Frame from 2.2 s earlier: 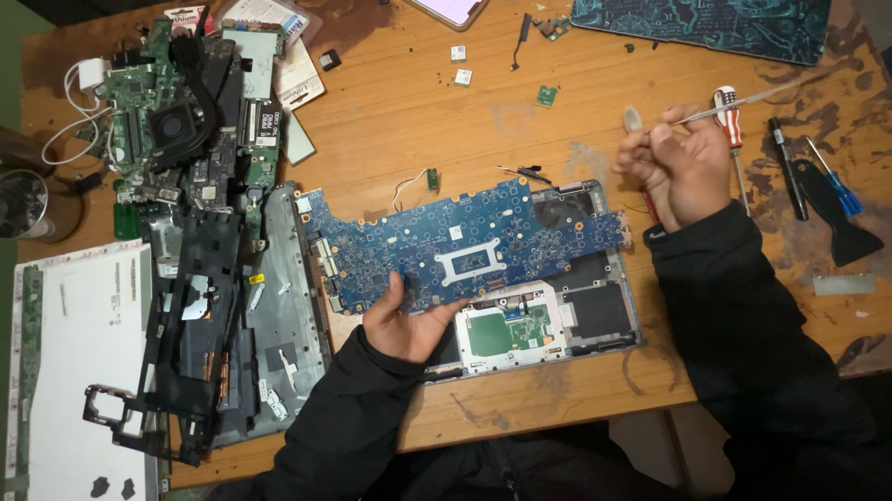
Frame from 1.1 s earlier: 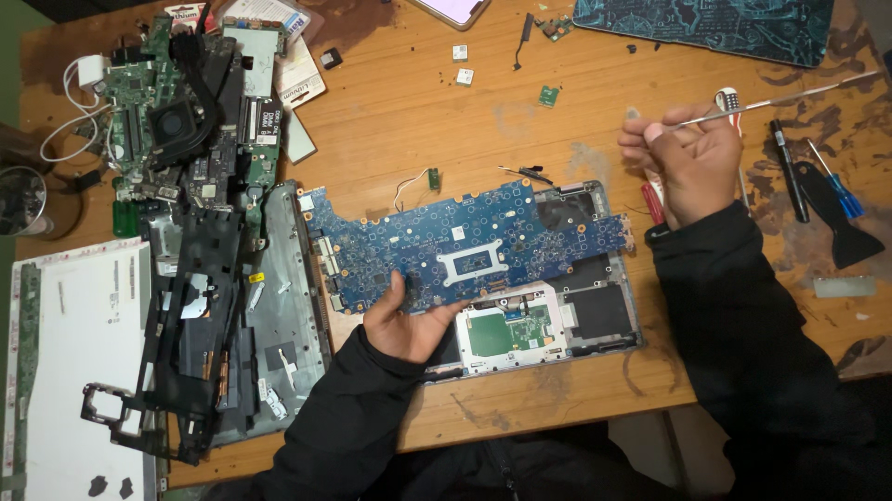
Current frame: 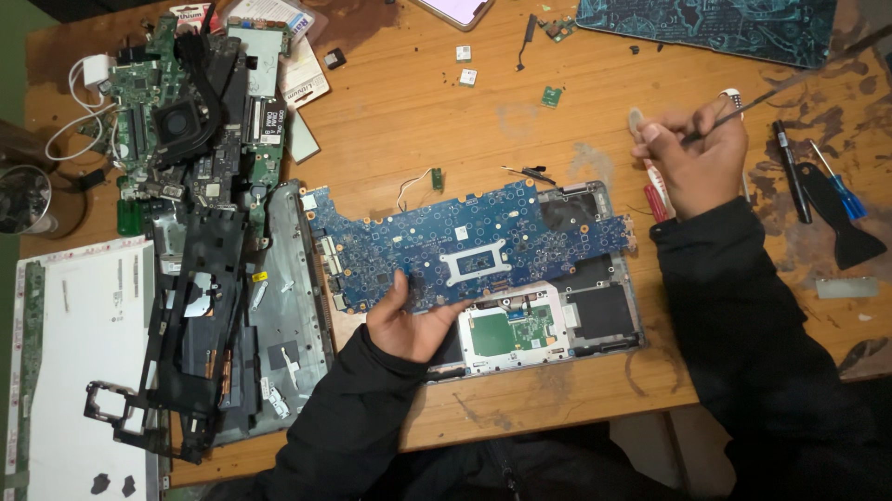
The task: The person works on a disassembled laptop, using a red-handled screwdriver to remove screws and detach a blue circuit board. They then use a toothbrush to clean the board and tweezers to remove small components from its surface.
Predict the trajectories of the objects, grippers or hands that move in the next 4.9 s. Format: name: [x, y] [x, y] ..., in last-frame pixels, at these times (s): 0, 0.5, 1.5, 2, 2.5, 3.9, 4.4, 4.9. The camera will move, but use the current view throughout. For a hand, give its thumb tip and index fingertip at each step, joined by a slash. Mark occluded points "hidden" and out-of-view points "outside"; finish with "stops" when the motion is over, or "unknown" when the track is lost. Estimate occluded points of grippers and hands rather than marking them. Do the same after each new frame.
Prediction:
thin metal pry tool: [783, 85] [700, 88] [690, 131] stops
metal tweezers: hidden [691, 211] [706, 172] [721, 161] [724, 154] [735, 133] [782, 155] [607, 284]
left hand: [397, 270]/[448, 241] [393, 269]/[439, 240] [392, 267]/[437, 235] [395, 268]/[441, 237] [395, 269]/[441, 236] [392, 267]/[436, 236] [381, 267]/[426, 233] [380, 272]/[428, 234]
right hand: [655, 123]/[697, 125] [716, 110]/[717, 142] [715, 124]/[725, 123] [746, 93]/[734, 117] [754, 94]/[737, 127] [777, 99]/[776, 96] [738, 151]/[716, 112] [551, 276]/[571, 259]

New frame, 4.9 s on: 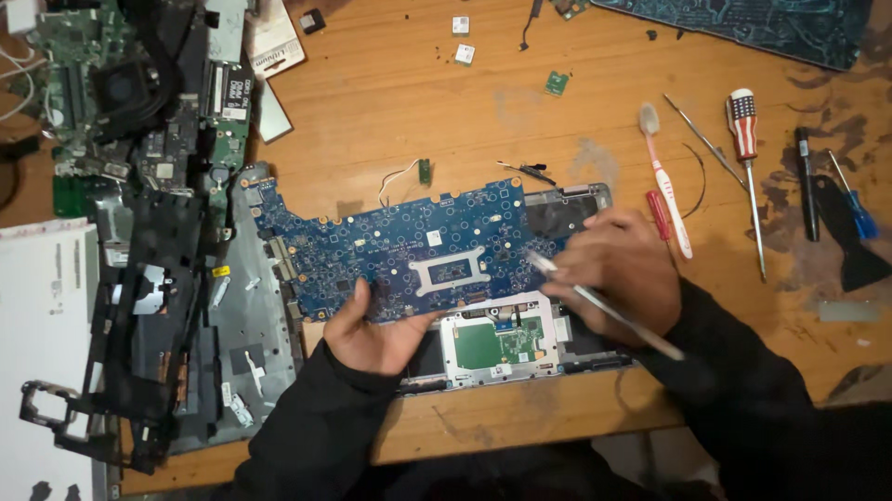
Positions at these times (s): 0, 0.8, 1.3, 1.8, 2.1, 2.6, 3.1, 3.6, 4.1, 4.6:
metal tweezers: [605, 305] [558, 312] [563, 318] [562, 319] [563, 318] [576, 308] [583, 302] [581, 300] [580, 295] [589, 291]
right hand: [543, 288]/[567, 274] [527, 288]/[540, 288] [530, 289]/[547, 292] [533, 290]/[549, 296] [534, 293]/[551, 297] [539, 290]/[559, 288] stops

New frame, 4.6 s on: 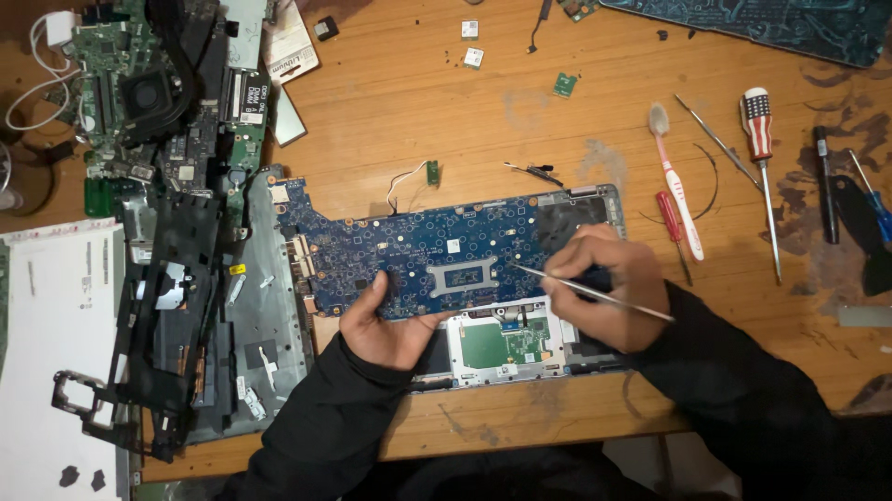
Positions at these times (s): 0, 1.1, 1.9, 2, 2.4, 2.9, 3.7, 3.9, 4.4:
metal tweezers: [594, 292] [577, 314] [573, 317] [573, 317] [576, 315] [580, 311] [582, 306] stops

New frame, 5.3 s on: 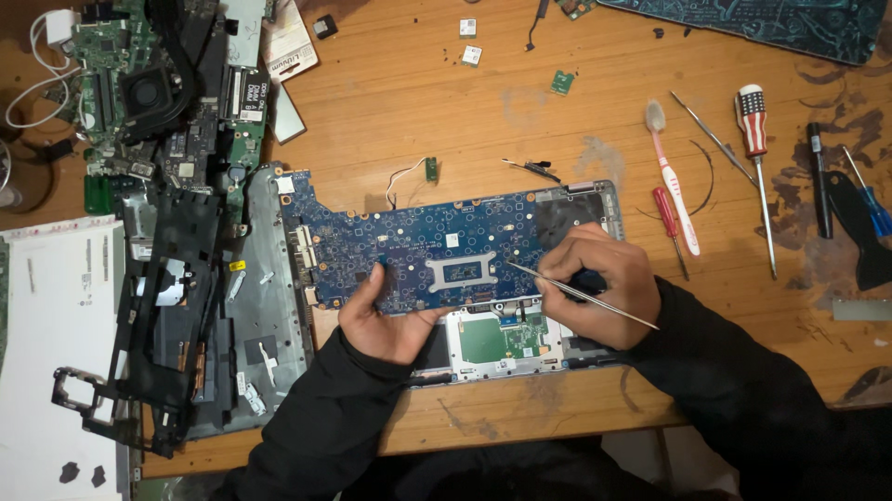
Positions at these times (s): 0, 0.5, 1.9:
metal tweezers: [583, 295] [583, 295] [696, 229]
right hand: [544, 288]/[564, 282] [545, 286]/[565, 282] [652, 197]/[675, 201]

